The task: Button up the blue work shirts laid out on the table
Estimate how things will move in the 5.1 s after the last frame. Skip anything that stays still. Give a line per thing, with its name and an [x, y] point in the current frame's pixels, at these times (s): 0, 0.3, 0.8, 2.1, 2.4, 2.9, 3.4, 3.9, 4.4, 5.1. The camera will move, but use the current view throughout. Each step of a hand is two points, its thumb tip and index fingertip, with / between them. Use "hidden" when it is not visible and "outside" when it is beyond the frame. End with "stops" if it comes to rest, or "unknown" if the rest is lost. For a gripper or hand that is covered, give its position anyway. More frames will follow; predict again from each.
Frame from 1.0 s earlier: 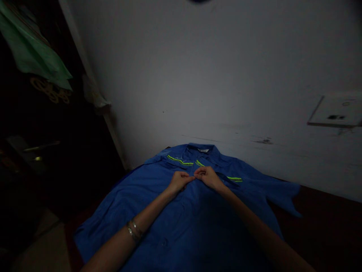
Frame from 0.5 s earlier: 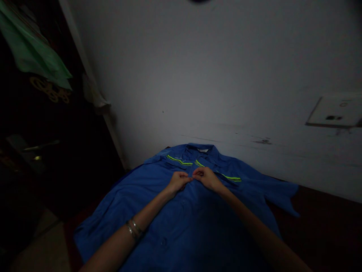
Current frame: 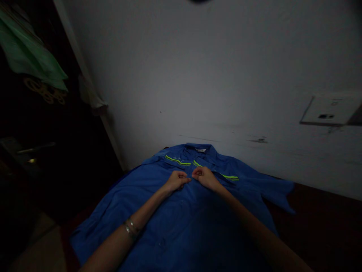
left hand: [192, 179]/[187, 180] [192, 179]/[187, 180] [191, 176]/[188, 178] [185, 177]/[188, 177] [188, 180]/[190, 180] [187, 180]/[189, 180] [184, 178]/[185, 178] [188, 188]/[187, 187] [184, 174]/[183, 177] [187, 171]/[187, 173]
right hand: [193, 176]/[192, 176] [194, 175]/[192, 176] [193, 175]/[189, 176] [193, 180]/[191, 175] [193, 179]/[191, 175] [195, 179]/[191, 175] [199, 176]/[194, 173] [200, 169]/[197, 166] [189, 177]/[186, 177] [186, 177]/[187, 176]

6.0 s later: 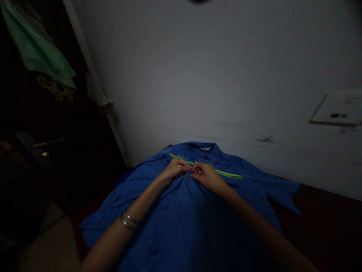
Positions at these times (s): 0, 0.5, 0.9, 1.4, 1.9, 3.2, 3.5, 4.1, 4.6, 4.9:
left hand: [192, 168]/[191, 170] [192, 180]/[186, 181] [192, 178]/[187, 180] [190, 179]/[186, 180] [191, 179]/[186, 180] [184, 177]/[188, 176] [187, 174]/[190, 175] [188, 175]/[190, 174] stops

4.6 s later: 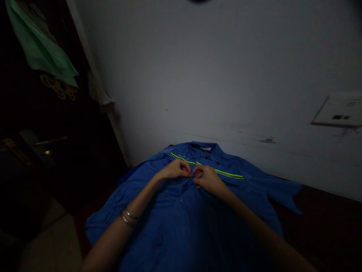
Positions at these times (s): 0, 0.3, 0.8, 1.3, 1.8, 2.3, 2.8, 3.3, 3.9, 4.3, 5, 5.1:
left hand: [190, 176]/[191, 175] [189, 177]/[190, 176] [193, 174]/[189, 177] [190, 173]/[190, 176] [194, 177]/[189, 179] [192, 177]/[188, 179] [190, 178]/[185, 180] [190, 178]/[194, 181] [190, 175]/[193, 176] [190, 175]/[194, 174] [189, 176]/[192, 177] [190, 177]/[193, 178]

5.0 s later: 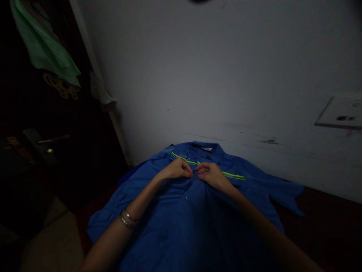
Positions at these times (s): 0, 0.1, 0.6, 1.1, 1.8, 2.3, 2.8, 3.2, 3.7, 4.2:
left hand: [190, 176]/[193, 177] [191, 177]/[194, 178] [192, 177]/[194, 178] [193, 176]/[194, 177] [192, 177]/[194, 176] [192, 175]/[195, 175] [192, 175]/[195, 176] [191, 174]/[195, 175] [184, 172]/[187, 174] [198, 181]/[197, 183]
right hand: [200, 177]/[195, 171] [200, 177]/[195, 171] [201, 176]/[195, 172] [202, 174]/[196, 171] [203, 175]/[198, 172] [202, 174]/[196, 168] [197, 174]/[195, 172] [198, 173]/[195, 172] [204, 168]/[201, 166] [211, 160]/[207, 157]

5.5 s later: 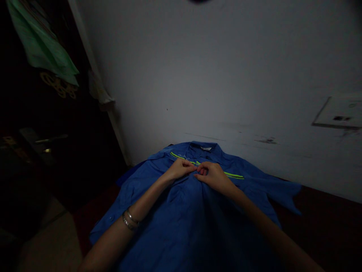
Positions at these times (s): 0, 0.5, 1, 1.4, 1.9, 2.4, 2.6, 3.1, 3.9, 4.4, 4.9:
left hand: [198, 169]/[196, 172] [198, 177]/[197, 173] [193, 171]/[189, 172] [199, 177]/[195, 179] [199, 174]/[192, 177] [194, 175]/[186, 176] [193, 175]/[187, 176] [195, 176]/[189, 178] [192, 173]/[192, 173] [193, 175]/[194, 176] [196, 177]/[195, 175]

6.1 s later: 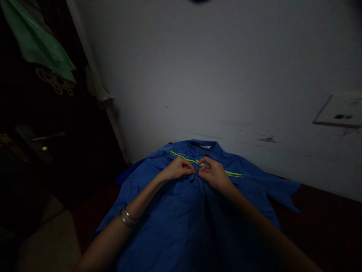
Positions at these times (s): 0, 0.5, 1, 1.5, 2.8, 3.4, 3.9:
left hand: [194, 173]/[195, 174] [192, 174]/[195, 175] [193, 174]/[195, 177] [194, 172]/[195, 174] [191, 170]/[193, 172] [198, 165]/[196, 167] [198, 168]/[198, 169]
right hand: [201, 173]/[197, 166] [201, 174]/[197, 168] [201, 171]/[197, 163] [202, 171]/[198, 161] [217, 159]/[212, 154] [201, 169]/[198, 169] [201, 173]/[199, 170]

